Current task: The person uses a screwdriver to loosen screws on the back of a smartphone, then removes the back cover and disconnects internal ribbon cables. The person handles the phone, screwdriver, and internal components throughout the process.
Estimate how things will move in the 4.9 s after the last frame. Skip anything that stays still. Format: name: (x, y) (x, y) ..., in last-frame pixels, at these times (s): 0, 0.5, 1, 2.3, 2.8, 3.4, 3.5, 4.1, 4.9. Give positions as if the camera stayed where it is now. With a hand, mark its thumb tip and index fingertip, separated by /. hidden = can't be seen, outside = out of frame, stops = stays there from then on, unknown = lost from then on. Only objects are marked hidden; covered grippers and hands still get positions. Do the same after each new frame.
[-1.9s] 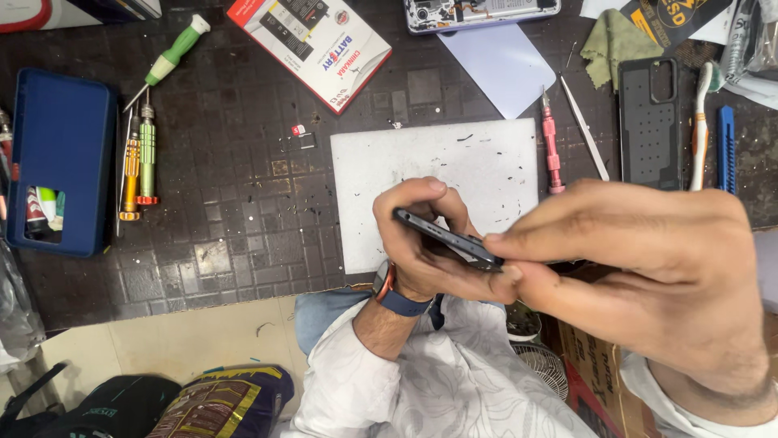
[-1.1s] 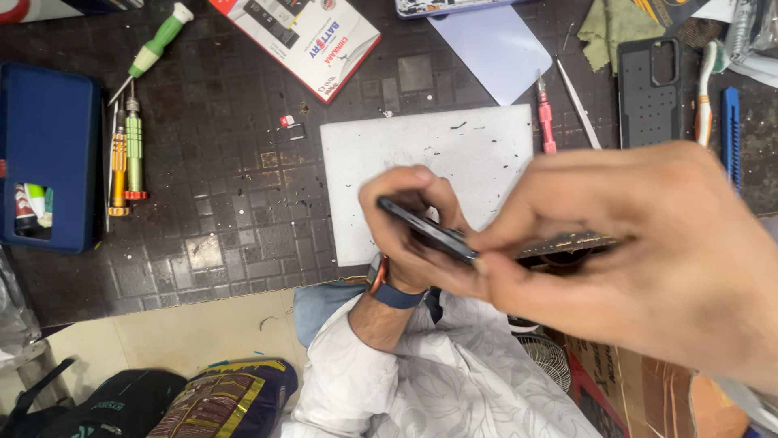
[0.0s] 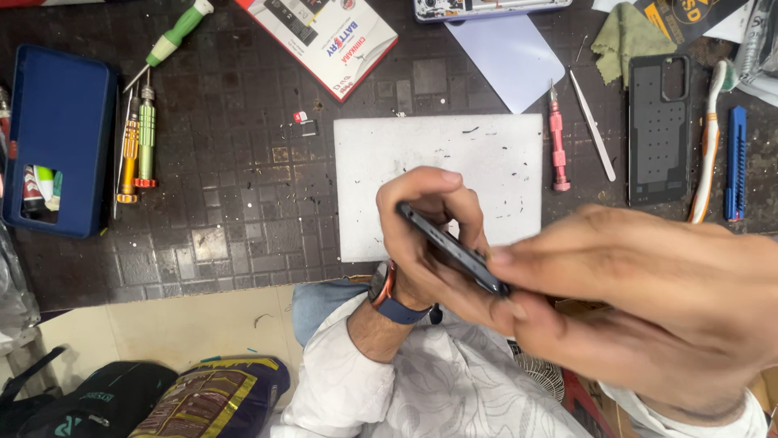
black smartphone body: (452, 249) (502, 283) (507, 258) (462, 167) (454, 169) (440, 178) (438, 179) (441, 189) (444, 203)
black phone back frame: (455, 247) (504, 281) (509, 256) (469, 148) (460, 151) (445, 166) (442, 170) (449, 185) (451, 198)
left hand: (514, 300)/(441, 179) (527, 318)/(502, 199) (515, 265)/(506, 205) (455, 73)/(427, 42) (454, 92)/(413, 57) (442, 113)/(389, 59) (441, 119)/(389, 66) (450, 140)/(388, 81) (443, 148)/(391, 103)
right hand: (509, 293)/(510, 240) (553, 340)/(563, 305) (537, 292)/(552, 267) (478, 261)/(505, 218) (481, 251)/(500, 236) (479, 260)/(499, 240) (480, 260)/(495, 244) (486, 281)/(502, 277) (497, 292)/(491, 249)

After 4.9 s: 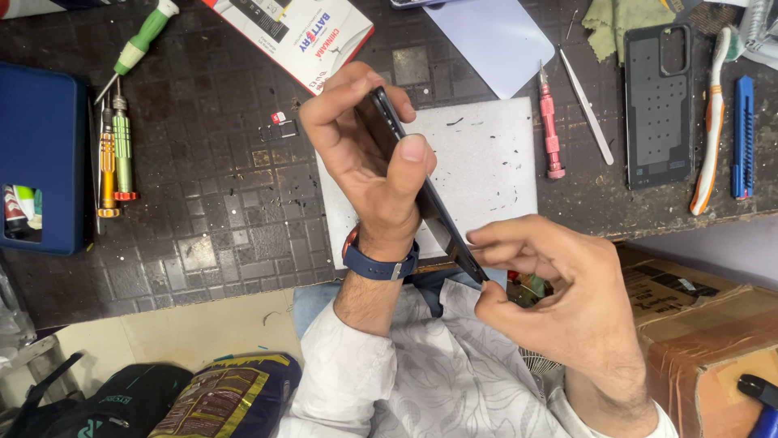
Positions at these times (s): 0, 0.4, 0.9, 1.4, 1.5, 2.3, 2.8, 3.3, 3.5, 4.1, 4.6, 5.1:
black smartphone body: (429, 201) (433, 210) (428, 184) (405, 199) (392, 199) (361, 193) (363, 187) (362, 189) (360, 189) (381, 182) (386, 174) (385, 176)
black phone back frame: (435, 195) (445, 205) (450, 196) (426, 171) (418, 171) (396, 162) (400, 145) (366, 180) (364, 181) (406, 173) (449, 153) (462, 164)
left hand: (421, 144)/(365, 99) (440, 153)/(374, 105) (447, 152)/(385, 108) (380, 153)/(352, 101) (361, 155)/(346, 100) (297, 162)/(322, 97) (302, 153)/(324, 82) (301, 147)/(325, 99) (292, 149)/(317, 91) (350, 142)/(360, 61) (372, 135)/(362, 56) (369, 153)/(369, 52)
right hand: (490, 289)/(482, 245) (486, 280)/(481, 255) (486, 262)/(489, 252) (481, 243)/(474, 212) (479, 243)/(474, 211) (455, 252)/(470, 198) (465, 236)/(465, 199) (426, 274)/(453, 201) (401, 318)/(469, 179) (403, 278)/(455, 173) (476, 215)/(488, 169) (473, 204)/(478, 173)

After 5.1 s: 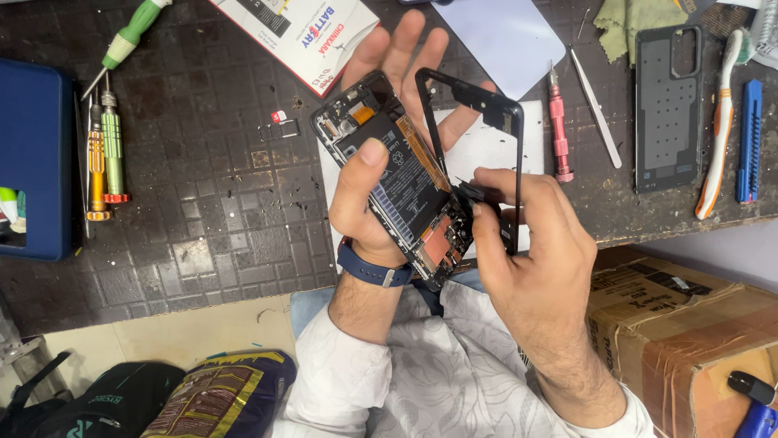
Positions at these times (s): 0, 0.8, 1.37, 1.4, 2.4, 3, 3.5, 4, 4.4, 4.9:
black smartphone body: (395, 178) (405, 182) (407, 178) (408, 179) (405, 173) (401, 173) (397, 176) (353, 219) (193, 346) (231, 312)
black phone back frame: (474, 164) (493, 147) (476, 145) (475, 145) (475, 153) (535, 129) (565, 124) (531, 142) (282, 190) (192, 164)
left hand: (381, 154)/(381, 45) (411, 162)/(404, 48) (409, 141)/(414, 48) (410, 141)/(415, 49) (396, 125)/(403, 62) (387, 125)/(395, 64) (367, 140)/(387, 70) (277, 186)/(315, 52) (63, 355)/(77, 214) (108, 315)/(112, 170)
right hand: (484, 206)/(491, 175) (453, 204)/(484, 168) (454, 201)/(500, 141) (453, 201)/(500, 141) (461, 199)/(492, 144) (518, 166)/(535, 117) (552, 146)/(565, 111) (512, 155)/(526, 118) (294, 198)/(304, 147) (282, 187)/(253, 129)

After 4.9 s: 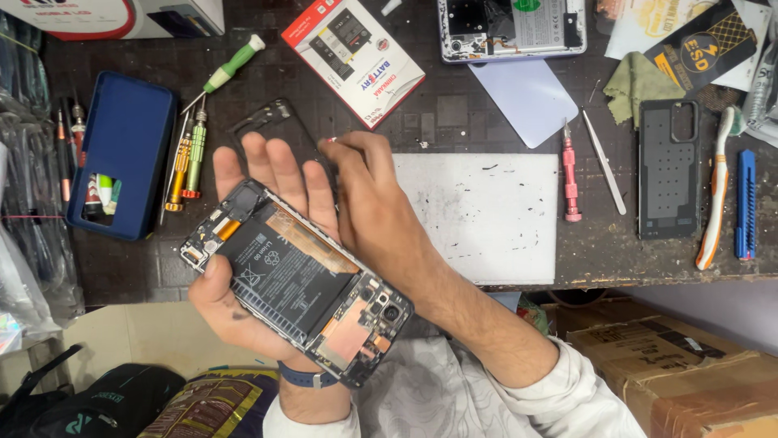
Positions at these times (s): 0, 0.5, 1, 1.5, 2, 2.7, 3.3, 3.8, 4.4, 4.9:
black smartphone body: (295, 282) (399, 242) (517, 252) (510, 244) (498, 231) (479, 231) (482, 233) (487, 232) (471, 223) (416, 215)
left hand: (213, 263)/(225, 158) (347, 232)/(318, 151) (502, 286)/(479, 231) (495, 264)/(480, 238) (446, 196)/(522, 219) (443, 203)/(492, 209) (444, 200)/(495, 206) (448, 209)/(511, 205) (424, 199)/(491, 186) (339, 211)/(435, 172)
right hand: (342, 191)/(330, 142) (496, 298)/(467, 257) (602, 228)/(582, 220) (577, 207)/(552, 200) (561, 191)/(569, 174) (492, 217)/(493, 207) (498, 217)/(501, 205) (472, 261)/(484, 237) (449, 278)/(491, 247) (440, 300)/(462, 264)

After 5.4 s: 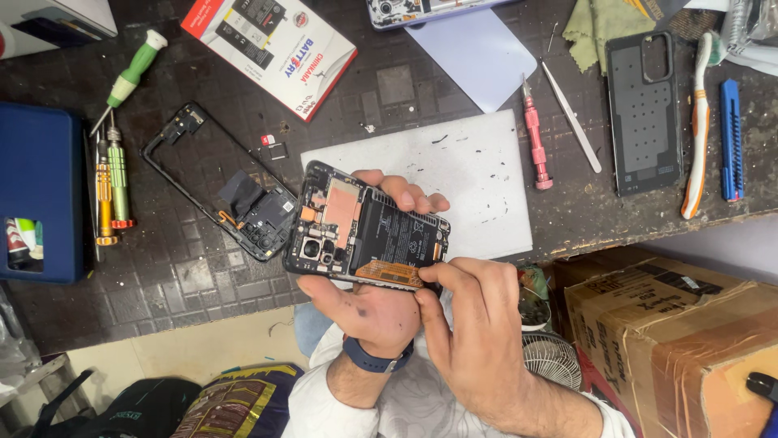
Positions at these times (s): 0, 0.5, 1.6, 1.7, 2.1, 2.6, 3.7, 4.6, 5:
black smartphone body: (368, 229) (369, 230) (388, 250) (391, 254) (387, 248) (381, 233) (376, 226) (383, 222) (389, 225)
left hand: (292, 284)/(375, 185) (290, 291)/(374, 185) (345, 326)/(389, 194) (352, 328)/(398, 198) (345, 318)/(389, 195) (329, 299)/(374, 180) (299, 249)/(375, 167) (343, 265)/(388, 174) (363, 261)/(395, 179)
right hand: (424, 297)/(433, 269) (431, 296)/(437, 274) (443, 284)/(448, 267) (446, 284)/(450, 269) (441, 281)/(449, 271) (440, 290)/(443, 270) (414, 294)/(415, 283) (389, 275)/(407, 260) (401, 272)/(422, 277)

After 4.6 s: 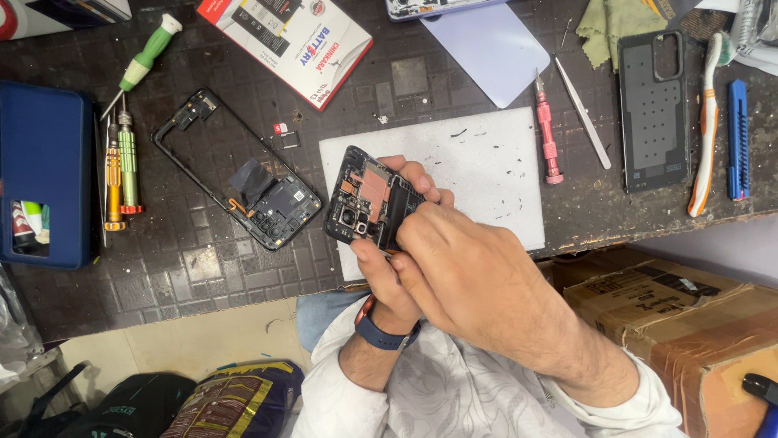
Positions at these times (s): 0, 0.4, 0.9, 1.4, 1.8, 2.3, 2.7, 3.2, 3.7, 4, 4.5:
left hand: (357, 255)/(399, 165) (377, 252)/(406, 171) (385, 246)/(408, 170) (320, 237)/(380, 141) (395, 246)/(384, 141) (389, 256)/(389, 150) (391, 252)/(394, 150) (395, 254)/(397, 156) (393, 255)/(391, 152) stops
right hand: (400, 267)/(419, 252) (412, 264)/(434, 269) (416, 257)/(435, 268) (426, 263)/(437, 243) (415, 274)/(419, 245) (410, 276)/(411, 254) (410, 272)/(410, 253) (418, 264)/(420, 238) (416, 271)/(418, 252) (414, 271)/(425, 261) (420, 268)/(428, 254)

